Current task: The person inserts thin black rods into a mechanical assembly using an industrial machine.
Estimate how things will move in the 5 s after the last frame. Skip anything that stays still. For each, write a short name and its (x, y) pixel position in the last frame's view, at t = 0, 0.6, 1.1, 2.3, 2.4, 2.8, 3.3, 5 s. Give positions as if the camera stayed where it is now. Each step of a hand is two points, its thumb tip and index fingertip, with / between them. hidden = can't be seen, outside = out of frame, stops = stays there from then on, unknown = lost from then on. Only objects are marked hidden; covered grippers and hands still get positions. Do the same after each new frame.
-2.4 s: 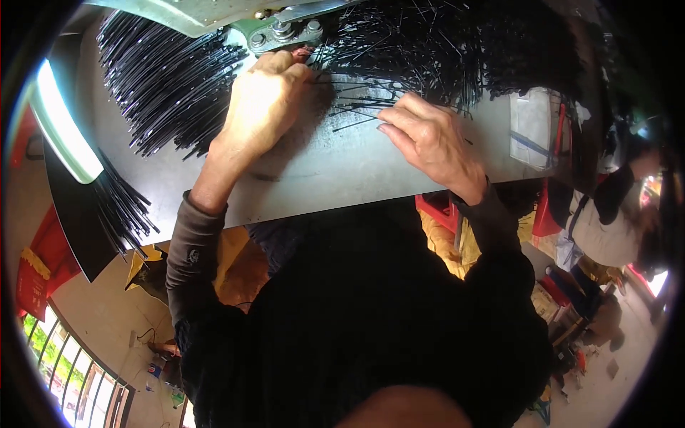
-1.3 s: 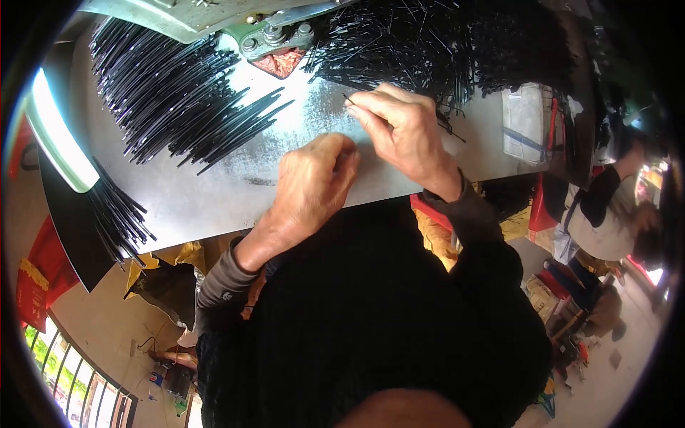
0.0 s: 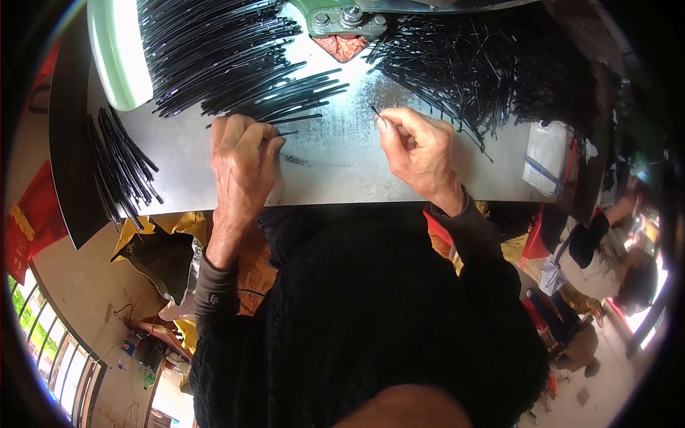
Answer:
short thin black hooked wire: (378, 114) (350, 83) (354, 47) (379, 52) (375, 60) (317, 111) (366, 145) (365, 50)
short black channel strut: (276, 135) (318, 57) (331, 38) hidden hidden (323, 134) (375, 152) (377, 61)
left hand: (272, 140)/(270, 131) (316, 60)/(315, 58) (339, 40)/(338, 37) (336, 47)/(342, 18) (341, 49)/(345, 21) (242, 14)/(239, 4) (286, 31)/(299, 10) (335, 30)/(340, 11)
right hand: (379, 123)/(383, 119) (350, 98)/(348, 95) (352, 61)/(352, 57) (367, 29)/(356, 37) (361, 24)/(349, 40) (318, 116)/(319, 114) (389, 142)/(387, 139) (362, 52)/(355, 46)

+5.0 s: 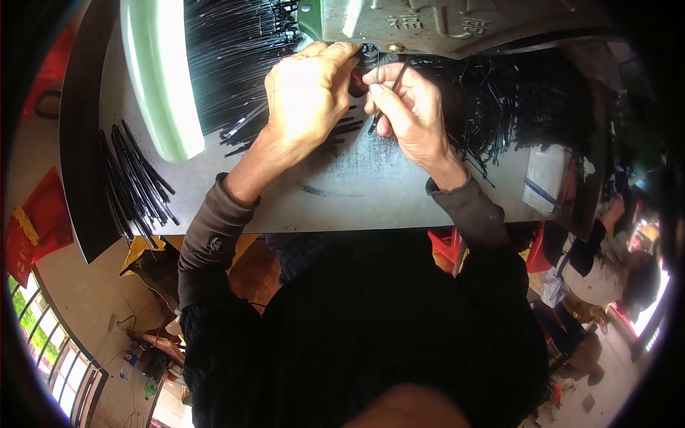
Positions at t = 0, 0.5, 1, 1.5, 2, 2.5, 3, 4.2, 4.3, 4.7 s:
short black channel strut: (389, 96) (367, 107) (351, 95) (382, 78) (414, 52) stops
long black umbrella rib: (280, 94) (325, 97) (302, 110) (308, 97) (324, 46) stops
left hand: (349, 65)/(354, 46) (328, 109)/(329, 93) (290, 111)/(305, 124) (254, 81)/(282, 83) (305, 39)/(321, 39) (308, 43)/(319, 43) (316, 36)/(324, 40) stops
right hand: (375, 88)/(368, 81) (401, 85)/(372, 91) (371, 79)/(347, 82) (416, 71)/(388, 67) (451, 48)/(421, 43) (451, 52)/(424, 45) (450, 52)/(424, 47) stops

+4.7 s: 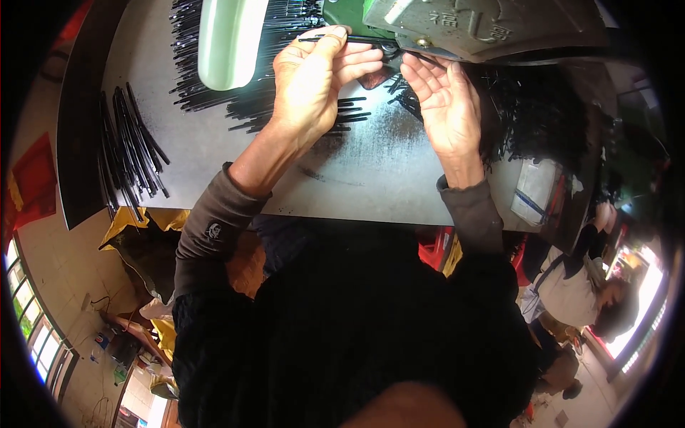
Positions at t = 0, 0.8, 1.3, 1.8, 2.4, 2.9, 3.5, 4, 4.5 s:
short black channel strut: (425, 59) (423, 58) (424, 60) (423, 59) (398, 157) (354, 179) (335, 154) stops
long black umbrella rib: (346, 39) (345, 37) (348, 36) (345, 36) (368, 127) (349, 142) (335, 119) (337, 128) (343, 118)
long thin black tipped rod: hidden hidden hidden hidden hidden hidden (421, 158) (411, 145) (417, 140)
left hand: (340, 28)/(348, 31) (339, 25)/(350, 31) (341, 26)/(353, 29) (341, 27)/(352, 34) (312, 68)/(321, 72) (340, 95)/(346, 96) (361, 77)/(361, 76) (377, 77)/(375, 58) (381, 68)/(380, 51)
right hand: (462, 61)/(433, 53) (461, 62)/(434, 50) (461, 64)/(435, 51) (455, 65)/(432, 56) (477, 152)/(461, 141) (531, 110)/(534, 105) (390, 88)/(391, 90) (387, 74)/(386, 78) (395, 69)/(388, 67)

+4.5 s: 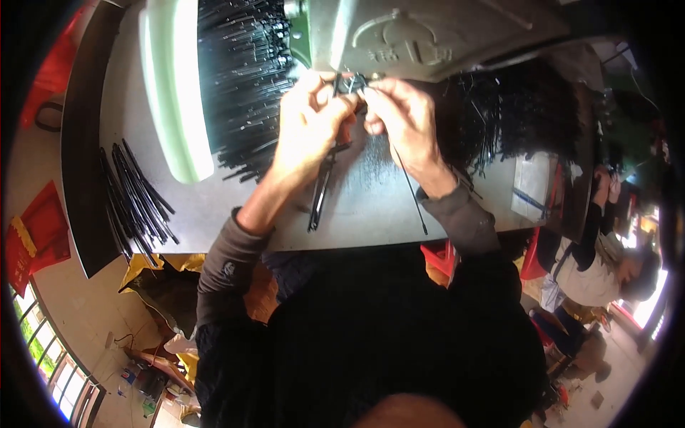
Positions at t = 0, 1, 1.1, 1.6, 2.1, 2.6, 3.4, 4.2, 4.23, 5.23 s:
short black channel strut: (323, 193) (324, 191) (324, 191) (324, 192) (326, 192) (323, 190) (356, 174) (314, 182) (309, 185) hidden
long black umbrella rib: (325, 152) (327, 152) (327, 152) (328, 150) (330, 150) (324, 148) (345, 140) (311, 149) (310, 150) hidden
long thin black tipped rod: (400, 160) (395, 155) (396, 153) (392, 147) (407, 147) (384, 157) (386, 147) (348, 167) (342, 169) hidden
left hand: (353, 96)/(350, 78) (358, 91)/(358, 76) (356, 90)/(359, 75) (356, 89)/(360, 74) (356, 88)/(360, 72) (358, 87)/(355, 71) (371, 79)/(355, 71) (351, 76)/(352, 79) (337, 77)/(339, 77) (265, 151)/(260, 138)
right hand: (368, 93)/(361, 92) (371, 85)/(362, 87) (371, 85)/(363, 85) (371, 84)/(362, 86) (376, 80)/(368, 92) (372, 102)/(363, 122) (373, 110)/(370, 135) (426, 136)/(429, 131) (429, 132)/(433, 128) (527, 103)/(532, 93)

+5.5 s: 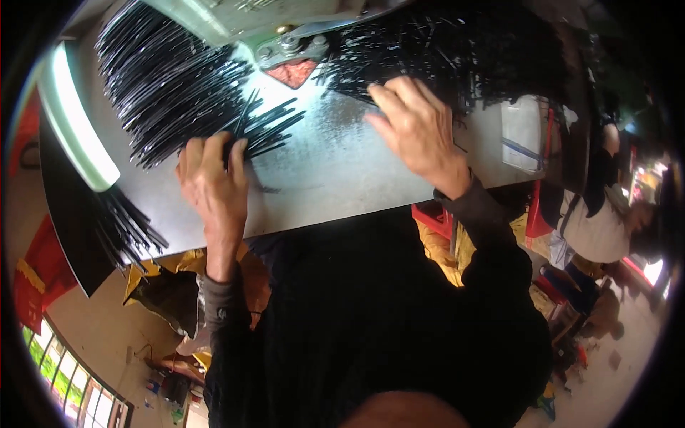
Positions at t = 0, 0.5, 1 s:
short black channel strut: (242, 123) (234, 131) (268, 87)
short thin black hooked wire: hidden (358, 95) (312, 98)
left hand: (242, 142)/(229, 137) (230, 145)/(227, 133) (278, 88)/(277, 86)
right hand: (379, 107)/(379, 96) (367, 92)/(362, 82) (313, 108)/(309, 103)

